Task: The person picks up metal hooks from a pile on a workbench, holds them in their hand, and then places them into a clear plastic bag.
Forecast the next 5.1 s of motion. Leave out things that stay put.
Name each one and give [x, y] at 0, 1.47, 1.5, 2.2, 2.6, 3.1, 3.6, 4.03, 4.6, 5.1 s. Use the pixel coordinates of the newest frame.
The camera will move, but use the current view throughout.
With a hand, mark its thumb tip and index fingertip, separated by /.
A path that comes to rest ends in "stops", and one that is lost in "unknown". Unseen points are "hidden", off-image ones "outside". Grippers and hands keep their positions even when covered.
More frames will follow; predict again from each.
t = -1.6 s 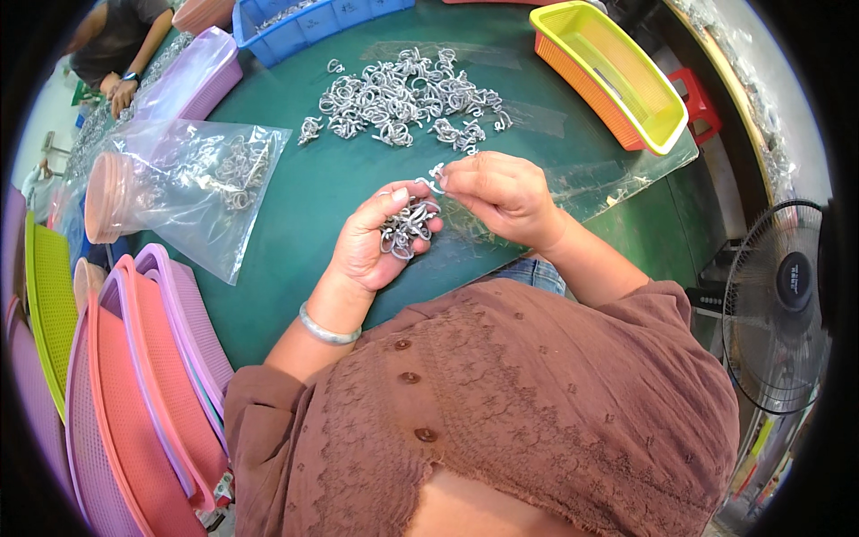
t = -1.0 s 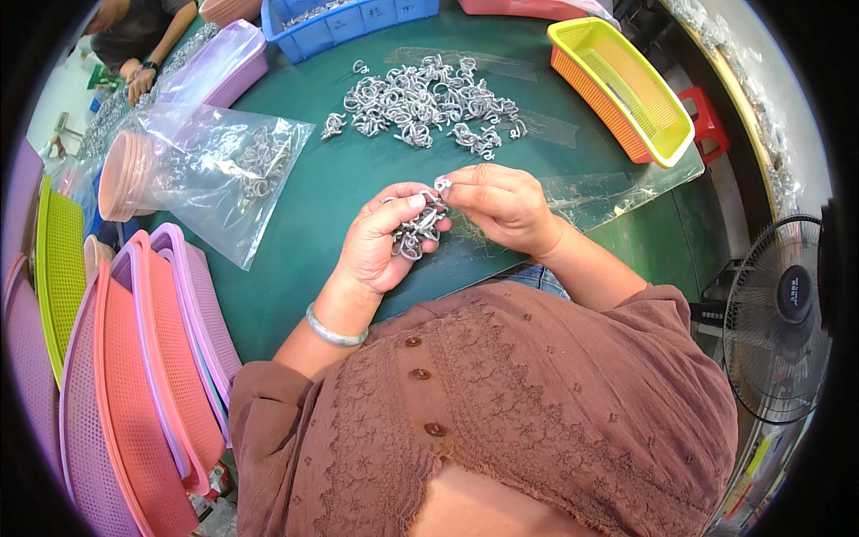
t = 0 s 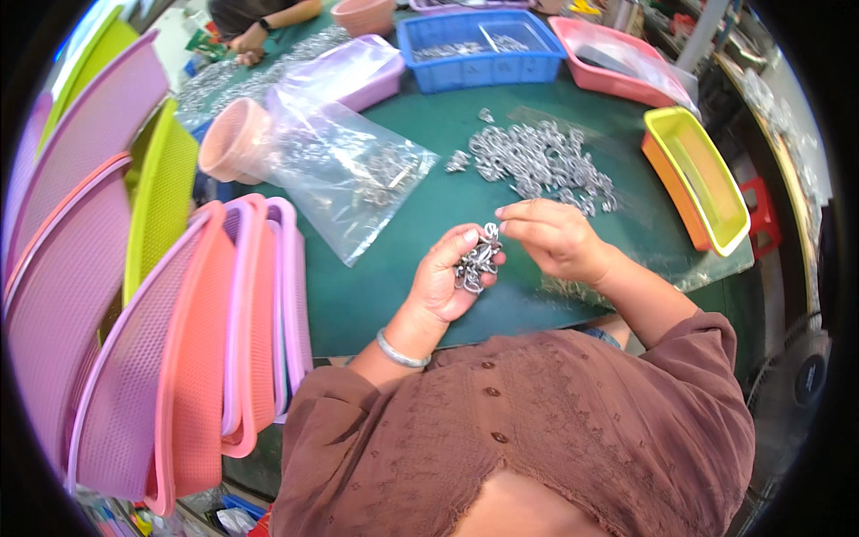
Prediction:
clear plastic bag with hooks: [356, 177] [382, 188] [380, 190] [350, 191] [351, 209] [343, 185] stops
handful of metal hooks: [478, 259] [378, 101] [375, 105] hidden hidden hidden hidden hidden hidden hidden
pile of metal hooks: [537, 161] [537, 161] [537, 161] [537, 161] [537, 161] [537, 161] [537, 161] [547, 156] [532, 172] [530, 188]
left hand: [471, 231]/[482, 232] [370, 77]/[369, 80] [372, 84]/[368, 87] [359, 168]/[353, 107] [364, 187]/[349, 145] [311, 159]/[313, 154] [449, 193]/[452, 167] [495, 197]/[494, 169] [478, 253]/[479, 225] [449, 261]/[461, 231]
right hand: [524, 233]/[510, 222] [422, 162]/[414, 156] [422, 163]/[416, 156] [393, 138]/[385, 74] [397, 160]/[393, 132] [363, 124]/[387, 114] [502, 114]/[490, 101] [546, 217]/[532, 203] [548, 216]/[538, 205] [548, 233]/[535, 221]

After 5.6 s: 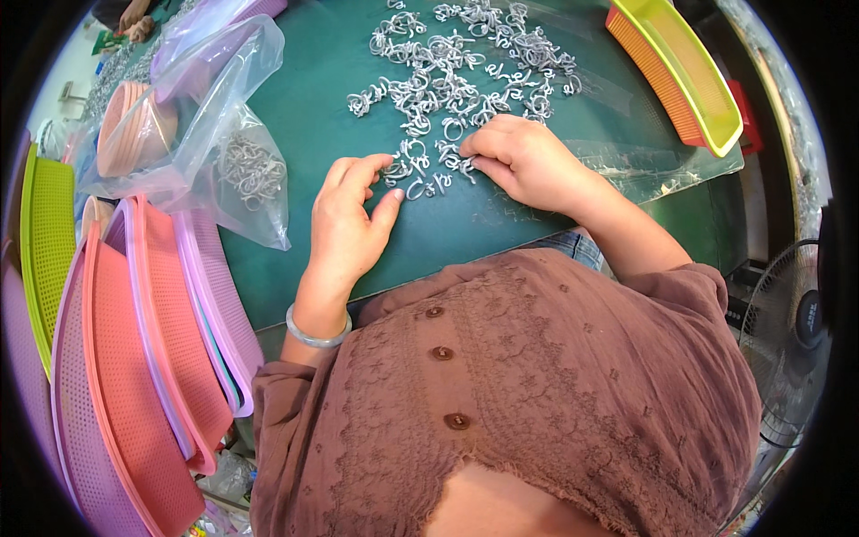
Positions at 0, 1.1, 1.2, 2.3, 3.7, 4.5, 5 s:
handful of metal hooks: hidden [427, 183] [427, 183] [387, 210] [386, 217] [405, 213] [406, 222]
left hand: [393, 192]/[388, 163] [445, 199]/[439, 161] [445, 198]/[439, 162] [427, 197]/[425, 170] [423, 206]/[420, 179] [403, 194]/[418, 179] [415, 194]/[424, 180]
right hand: [479, 165]/[471, 156] [455, 192]/[448, 182] [455, 192]/[447, 183] [459, 167]/[450, 170] [450, 173]/[445, 186] [470, 145]/[464, 138] [470, 147]/[467, 139]

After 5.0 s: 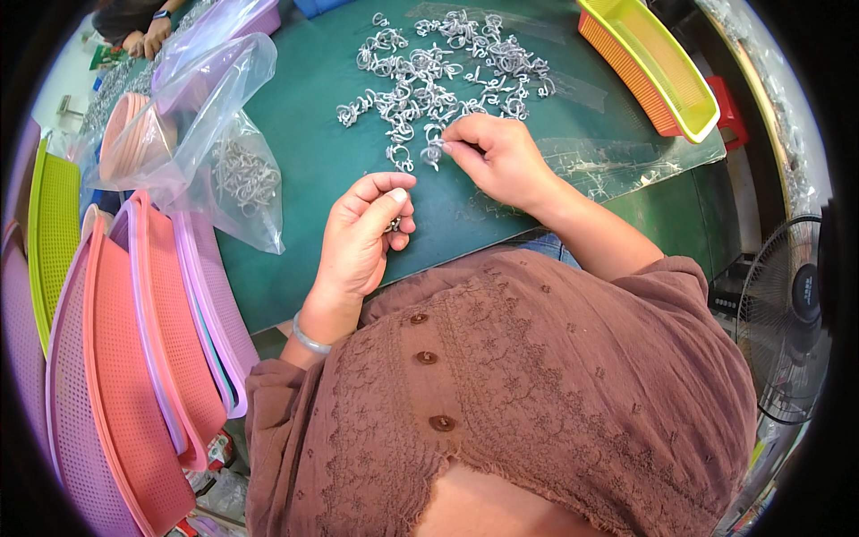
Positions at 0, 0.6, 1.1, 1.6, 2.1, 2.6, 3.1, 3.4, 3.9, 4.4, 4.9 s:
handful of metal hooks: [393, 222] [401, 191] [400, 203] [411, 200] [411, 188] [388, 211] [407, 230] [405, 218] [398, 220] [414, 217] [407, 219]
left hand: [400, 194]/[409, 182] [428, 180]/[424, 174] [420, 171]/[421, 175] [436, 195]/[432, 193] [452, 172]/[442, 136] [374, 183]/[399, 177] [414, 193]/[426, 200] [401, 200]/[407, 202] [388, 197]/[399, 192] [398, 184]/[429, 184] [396, 195]/[410, 188]
right hand: [450, 150]/[448, 142] [448, 159]/[443, 149] [457, 150]/[456, 143] [480, 122]/[471, 131] [453, 147]/[446, 160] [459, 190]/[446, 178] [459, 197]/[451, 190] [454, 176]/[446, 163] [446, 153]/[440, 143] [458, 182]/[449, 176] [457, 184]/[443, 172]

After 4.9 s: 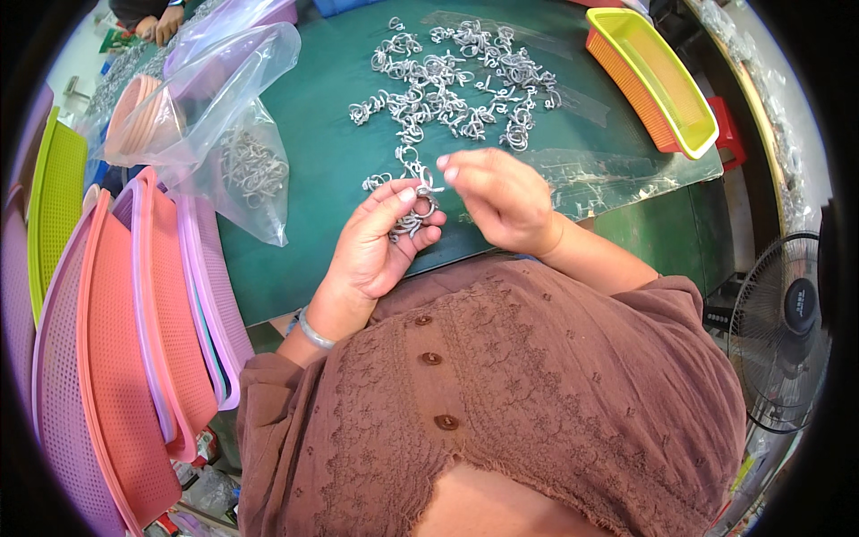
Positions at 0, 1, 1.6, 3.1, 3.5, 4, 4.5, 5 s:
handful of metal hooks: [412, 217] [401, 235] [393, 229] [399, 236] [398, 235] [396, 237] [395, 240] [378, 227]
left hand: [403, 193]/[417, 187] [398, 195]/[411, 185] [393, 206]/[393, 199] [396, 196]/[408, 188] [395, 196]/[410, 190] [394, 199]/[406, 193] [386, 197]/[402, 199] [362, 181]/[389, 185]
right hand: [464, 185]/[452, 172] [439, 193]/[430, 184] [439, 163]/[431, 152] [423, 164]/[418, 171] [420, 170]/[411, 174] [420, 177]/[412, 177] [416, 184]/[412, 185] [403, 168]/[398, 172]

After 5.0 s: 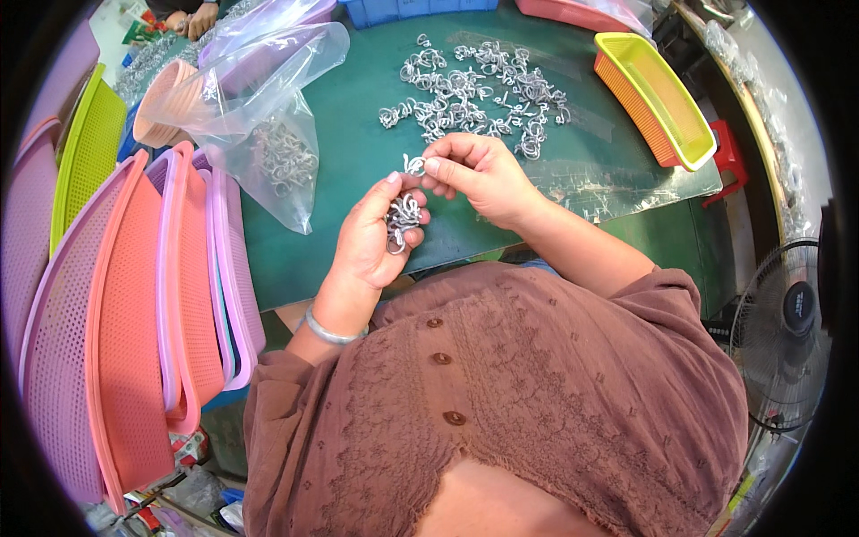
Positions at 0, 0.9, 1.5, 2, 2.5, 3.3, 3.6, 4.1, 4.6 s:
handful of metal hooks: [401, 220] [382, 228] [367, 238] [384, 230] [389, 226] [389, 218] [394, 212] [405, 203] [390, 181]
left hand: [390, 176]/[414, 182] [353, 184]/[386, 195] [356, 200]/[372, 200] [382, 189]/[397, 187] [382, 182]/[399, 183] [376, 189]/[393, 177] [380, 185]/[398, 168] [389, 175]/[409, 161] [376, 146]/[389, 135]
right hand: [429, 165]/[424, 169] [413, 173]/[399, 162] [425, 179]/[417, 171] [419, 184]/[417, 167] [419, 188]/[412, 158] [420, 190]/[407, 166] [425, 188]/[411, 156] [440, 190]/[425, 170] [455, 145]/[441, 125]

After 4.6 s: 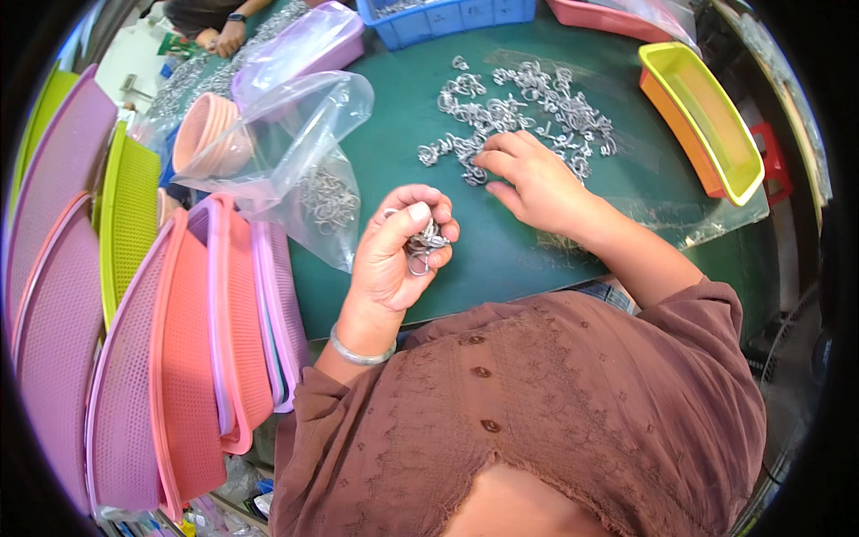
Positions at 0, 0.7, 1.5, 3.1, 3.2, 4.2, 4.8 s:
small curled metal hook: hidden hidden [458, 194] [452, 175] [452, 175] [443, 199] [452, 219]
small curled metal hook: hidden hidden hidden [486, 186] [488, 186] [500, 201] [455, 218]
left hand: [409, 205]/[422, 192] [295, 117]/[284, 114] [461, 210]/[454, 194] [447, 190]/[446, 190] [445, 189]/[445, 188] [446, 196]/[453, 190] [438, 215]/[461, 186]
right hand: [494, 185]/[480, 165] [447, 164]/[429, 139] [483, 190]/[482, 185] [490, 187]/[487, 193] [493, 184]/[487, 190] [505, 192]/[496, 184] [483, 198]/[473, 186]

